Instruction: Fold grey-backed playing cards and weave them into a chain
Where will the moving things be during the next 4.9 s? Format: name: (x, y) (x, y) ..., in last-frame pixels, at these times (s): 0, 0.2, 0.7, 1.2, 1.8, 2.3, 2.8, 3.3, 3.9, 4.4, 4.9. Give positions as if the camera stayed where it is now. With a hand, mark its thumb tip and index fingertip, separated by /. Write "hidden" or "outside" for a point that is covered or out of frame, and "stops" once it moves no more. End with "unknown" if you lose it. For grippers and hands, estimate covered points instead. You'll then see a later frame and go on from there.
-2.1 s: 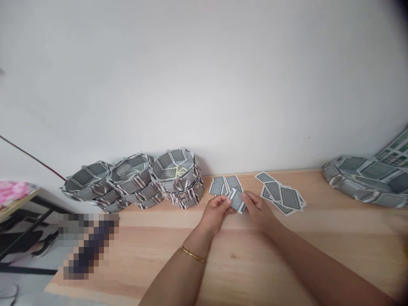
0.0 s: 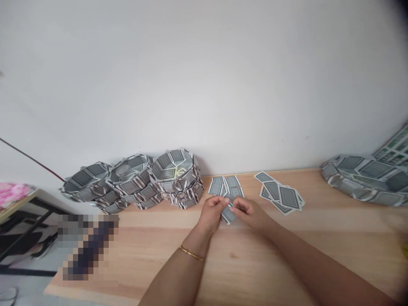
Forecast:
folded grey-backed playing card piece: (229, 212) (230, 207) (230, 204) (231, 207) (230, 210) (232, 202) (235, 205) (238, 208) (230, 207) (233, 208) (231, 211)
left hand: (229, 201)/(228, 206) (227, 199)/(230, 199) (223, 195)/(226, 198) (226, 198)/(226, 202) (229, 201)/(228, 205) (227, 198)/(226, 195) (232, 202)/(230, 207) (234, 204)/(232, 210) (225, 197)/(228, 200) (228, 199)/(229, 205) (231, 202)/(230, 207)
right hand: (231, 208)/(239, 213) (233, 202)/(240, 208) (233, 205)/(242, 211) (235, 205)/(240, 212) (232, 207)/(242, 216) (236, 201)/(243, 211) (239, 197)/(241, 204) (238, 198)/(244, 208) (235, 201)/(243, 211) (236, 200)/(240, 206) (234, 204)/(239, 210)

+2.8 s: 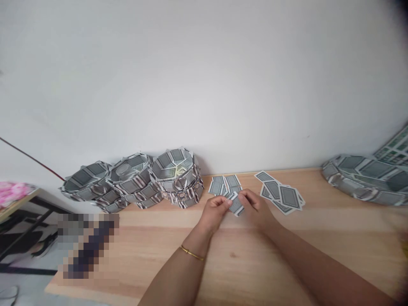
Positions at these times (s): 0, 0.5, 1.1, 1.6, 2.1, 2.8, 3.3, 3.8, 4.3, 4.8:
left hand: (232, 201)/(230, 207) (234, 204)/(233, 209) (225, 196)/(228, 200) (228, 199)/(229, 205) (231, 201)/(230, 206) (227, 197)/(227, 199) (226, 198)/(227, 202) (228, 199)/(226, 202) (230, 200)/(229, 206) (229, 198)/(232, 198)
right hand: (240, 196)/(241, 203) (238, 198)/(244, 207) (236, 201)/(243, 210) (236, 200)/(241, 206) (234, 204)/(239, 210) (237, 198)/(240, 205) (237, 201)/(240, 207) (235, 202)/(239, 207) (234, 205)/(238, 210) (237, 199)/(240, 205)

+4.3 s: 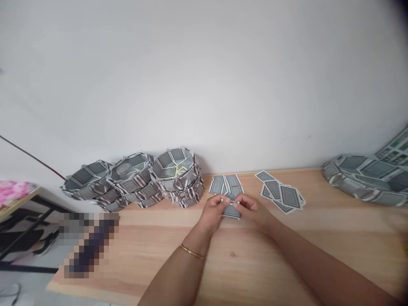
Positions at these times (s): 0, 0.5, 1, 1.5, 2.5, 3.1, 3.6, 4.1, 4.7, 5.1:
folded grey-backed playing card piece: (231, 210) (233, 206) (239, 214) (239, 215) (241, 207) (238, 212) (237, 210) (239, 203) (233, 212) (234, 211)
left hand: (230, 200)/(229, 205) (229, 198)/(232, 198) (237, 206)/(234, 213) (237, 206)/(233, 213) (235, 202)/(235, 212) (235, 203)/(233, 211) (233, 201)/(230, 209) (234, 201)/(232, 208) (233, 201)/(231, 207) (233, 201)/(232, 202)
right hand: (234, 204)/(238, 209) (237, 199)/(240, 205) (236, 199)/(239, 205) (237, 200)/(240, 207) (242, 193)/(244, 199) (236, 201)/(241, 207) (238, 198)/(242, 207) (242, 193)/(244, 202) (234, 206)/(245, 214) (236, 202)/(247, 210)

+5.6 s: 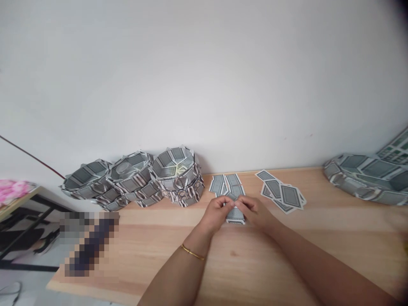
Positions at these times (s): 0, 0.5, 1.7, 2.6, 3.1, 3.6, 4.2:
right hand: (236, 203)/(246, 212) (237, 200)/(249, 209) (240, 197)/(248, 207) stops

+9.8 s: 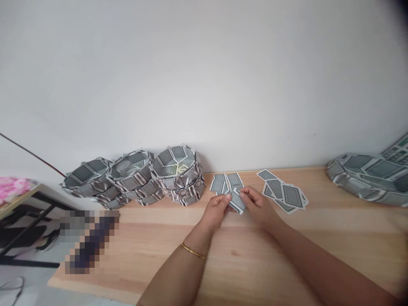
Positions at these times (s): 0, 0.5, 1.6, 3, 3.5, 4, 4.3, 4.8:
left hand: (231, 195)/(238, 202) (232, 197)/(234, 207) (232, 198)/(231, 209) (232, 196)/(233, 208) stops

